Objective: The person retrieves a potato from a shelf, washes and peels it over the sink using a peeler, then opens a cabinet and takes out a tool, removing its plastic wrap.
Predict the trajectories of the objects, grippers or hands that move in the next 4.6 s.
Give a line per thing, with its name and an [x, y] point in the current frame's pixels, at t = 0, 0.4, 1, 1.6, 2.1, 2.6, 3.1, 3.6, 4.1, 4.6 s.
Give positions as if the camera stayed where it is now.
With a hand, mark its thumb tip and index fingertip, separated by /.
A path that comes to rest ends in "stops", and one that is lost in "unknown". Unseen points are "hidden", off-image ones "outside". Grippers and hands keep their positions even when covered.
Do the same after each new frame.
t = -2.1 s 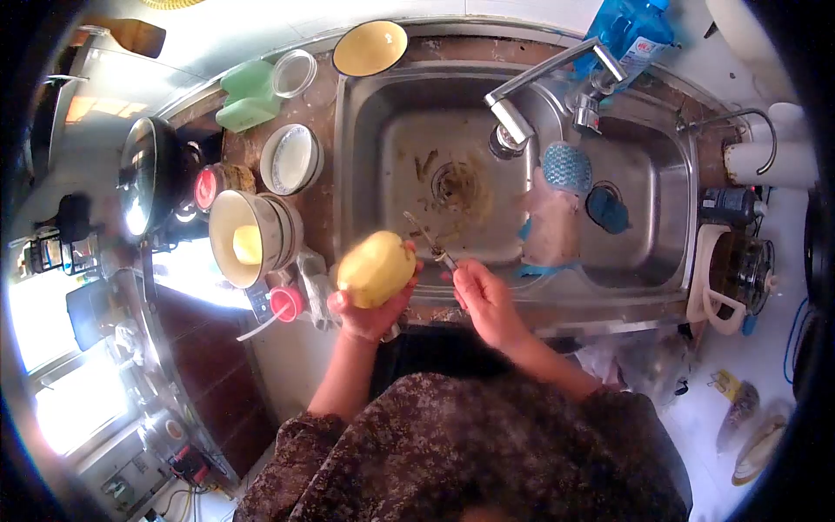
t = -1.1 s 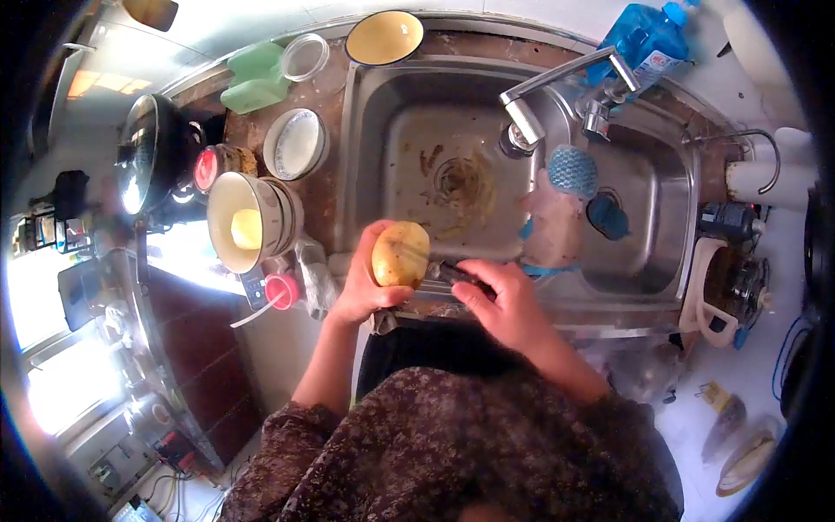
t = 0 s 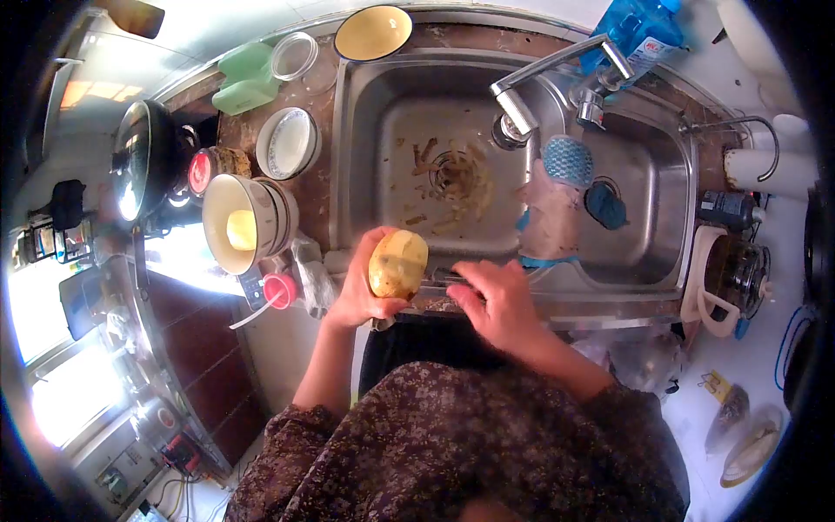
large yellow potato: [398, 265] [402, 263] [409, 271] [416, 269] [435, 272] [400, 258] [399, 268] [402, 259] stops
metal vegetable peeler: [440, 275] [452, 256] [450, 258] [461, 238] [456, 232] [440, 280] [476, 233] [438, 278] [438, 263] [436, 278]
left hand: [406, 305]/[397, 233] [421, 304]/[394, 229] [421, 312]/[406, 239] [425, 314]/[414, 238] [440, 315]/[432, 232] [404, 286]/[400, 232] [395, 303]/[400, 233] [411, 296]/[401, 229] [408, 290]/[402, 235] [410, 292]/[395, 231]
right hand: [450, 294]/[458, 278] [467, 270]/[468, 263] [465, 272]/[473, 259] [466, 258]/[471, 265] [455, 261]/[447, 255] [457, 301]/[463, 280] [489, 249]/[492, 252] [462, 297]/[469, 276] [464, 278]/[474, 259] [458, 297]/[464, 278]

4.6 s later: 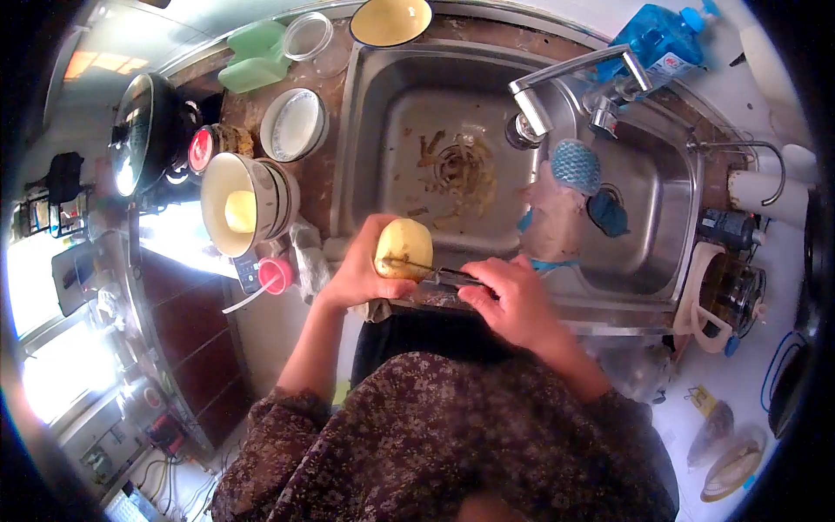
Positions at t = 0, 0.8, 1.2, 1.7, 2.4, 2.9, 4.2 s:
large yellow potato: [403, 251] [442, 266] [440, 248] [407, 241] [405, 243] [414, 246] [408, 251]
metal vegetable peeler: [441, 274] hidden hidden [445, 257] [450, 262] [456, 259] [482, 232]
left hand: [414, 287]/[400, 222] [439, 295]/[442, 229] [463, 285]/[429, 218] [439, 267]/[407, 222] [434, 273]/[404, 218] [429, 271]/[409, 220] [418, 271]/[399, 228]
right hand: [462, 295]/[469, 275] [443, 271]/[466, 249] [432, 260]/[469, 241] [462, 279]/[469, 255] [464, 280]/[469, 268] [474, 274]/[477, 265] [493, 247]/[498, 249]

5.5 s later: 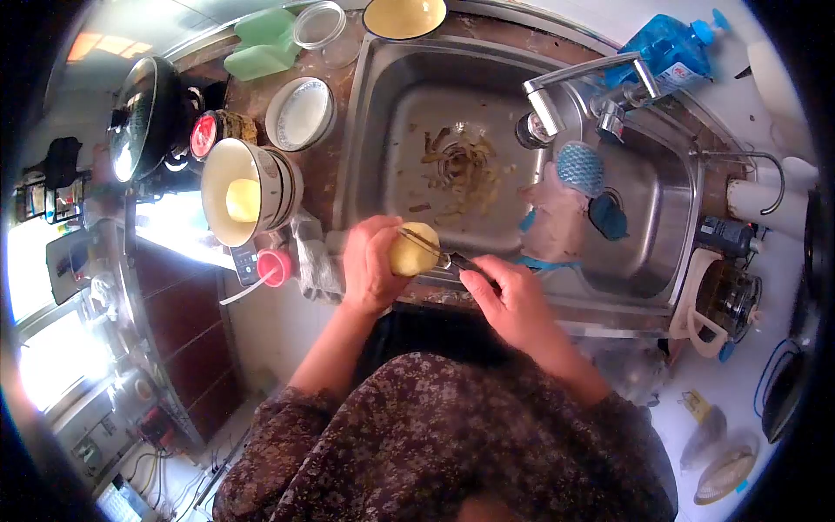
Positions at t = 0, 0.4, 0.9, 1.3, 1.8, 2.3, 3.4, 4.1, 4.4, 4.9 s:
large yellow potato: [412, 248] [403, 243] [408, 244] [397, 241] [399, 245] [398, 248] [391, 236] [391, 233] [387, 232] [398, 239]
metal vegetable peeler: [451, 258] [458, 254] [454, 247] [461, 241] [467, 269] [468, 278] [455, 256] [465, 243] [441, 256] [457, 245]
left hand: [420, 255]/[398, 227] [420, 259]/[384, 218] [426, 263]/[394, 223] [419, 252]/[381, 219] [414, 257]/[379, 223] [407, 257]/[382, 224] [402, 250]/[371, 215] [415, 247]/[372, 211] [416, 251]/[373, 211] [423, 256]/[383, 215]
right hand: [464, 276]/[473, 270] [476, 269]/[476, 267] [466, 262]/[476, 261] [478, 259]/[478, 261] [484, 283]/[489, 281] [489, 285]/[492, 289] [479, 262]/[466, 291] [479, 256]/[470, 277] [454, 274]/[462, 264] [469, 259]/[471, 254]

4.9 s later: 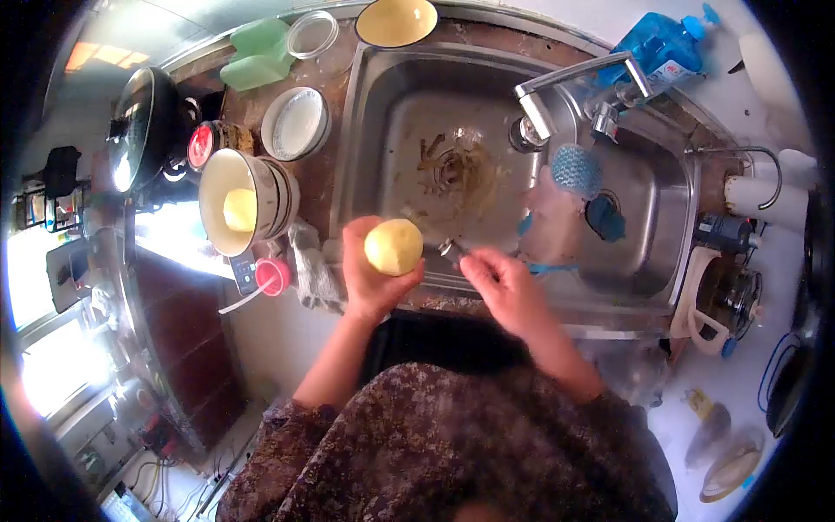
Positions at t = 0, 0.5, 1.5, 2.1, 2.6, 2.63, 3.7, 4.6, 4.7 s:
large yellow potato: [393, 247] [408, 244] [417, 250] [405, 264] [402, 261] [405, 264] [407, 260] [419, 265] [415, 255]
metal vegetable peeler: [451, 251] [497, 210] [476, 240] [453, 263] [463, 237] [473, 232] [456, 238] [490, 224] [479, 237]
left hand: [418, 262]/[378, 223] [430, 266]/[391, 221] [389, 236]/[421, 229] [420, 277]/[411, 234] [415, 272]/[413, 232] [415, 273]/[414, 232] [417, 279]/[413, 240] [438, 293]/[425, 233] [433, 285]/[416, 232]
right hand: [464, 265]/[466, 259] [473, 243]/[484, 246] [468, 265]/[470, 275] [460, 282]/[468, 261] [471, 249]/[479, 242] [478, 247]/[485, 243] [462, 249]/[470, 241] [498, 236]/[506, 234] [485, 250]/[492, 246]

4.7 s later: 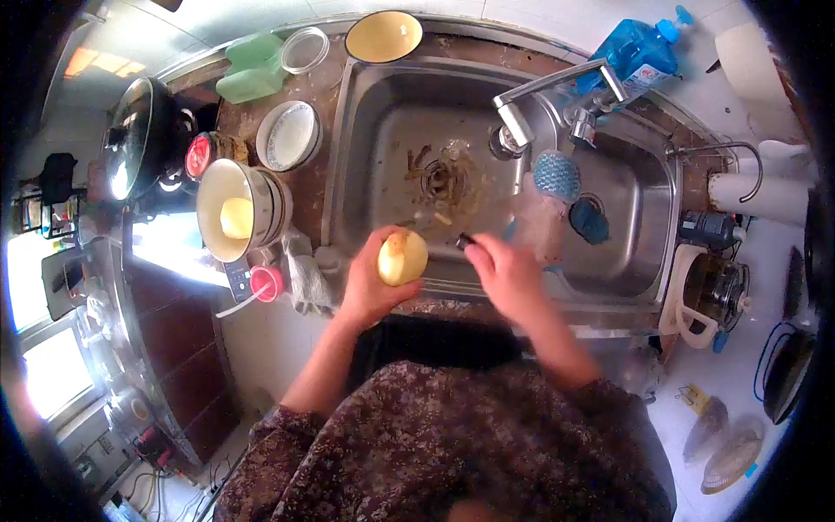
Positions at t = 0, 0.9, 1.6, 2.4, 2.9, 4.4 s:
metal vegetable peeler: [462, 240] [468, 232] [469, 233] [457, 253] [450, 259] [466, 244]
left hand: [420, 287]/[403, 236] [411, 278]/[398, 234] [408, 278]/[387, 225] [404, 263]/[389, 222] [412, 281]/[402, 248] [409, 276]/[378, 241]
right hand: [468, 251]/[475, 248] [471, 241]/[482, 244] [473, 245]/[483, 242] [465, 264]/[471, 256] [457, 267]/[468, 264] [477, 249]/[462, 263]

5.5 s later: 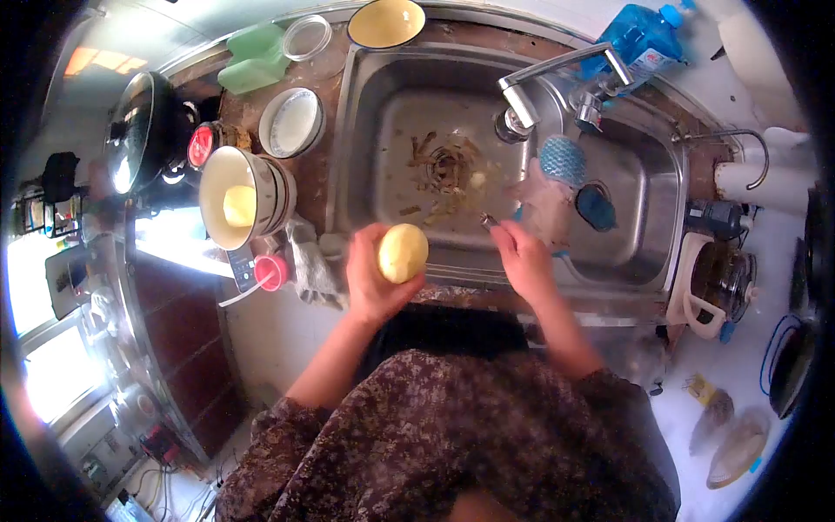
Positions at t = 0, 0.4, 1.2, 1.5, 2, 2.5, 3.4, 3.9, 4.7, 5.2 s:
large yellow potato: [402, 253] [393, 248] [397, 251] [399, 254] [391, 244] [397, 248] [396, 253] [402, 238] [439, 219] [453, 205]
metal vegetable peeler: [487, 221] [451, 245] [448, 239] [445, 243] [447, 242] [472, 218] [476, 206] [481, 214] [458, 199] [458, 199]
left hand: [417, 269]/[387, 229] [407, 262]/[403, 225] [377, 253]/[411, 228] [391, 269]/[412, 241] [362, 241]/[408, 229] [364, 246]/[423, 241] [367, 242]/[420, 239] [376, 225]/[408, 223] [454, 217]/[425, 214] [472, 213]/[433, 202]
right hand: [493, 229]/[500, 231] [459, 259]/[462, 253] [452, 257]/[457, 248] [444, 261]/[456, 244] [446, 264]/[454, 251] [469, 236]/[473, 236] [470, 230]/[478, 230] [485, 238]/[486, 228] [581, 162]/[575, 159] [610, 126]/[591, 127]

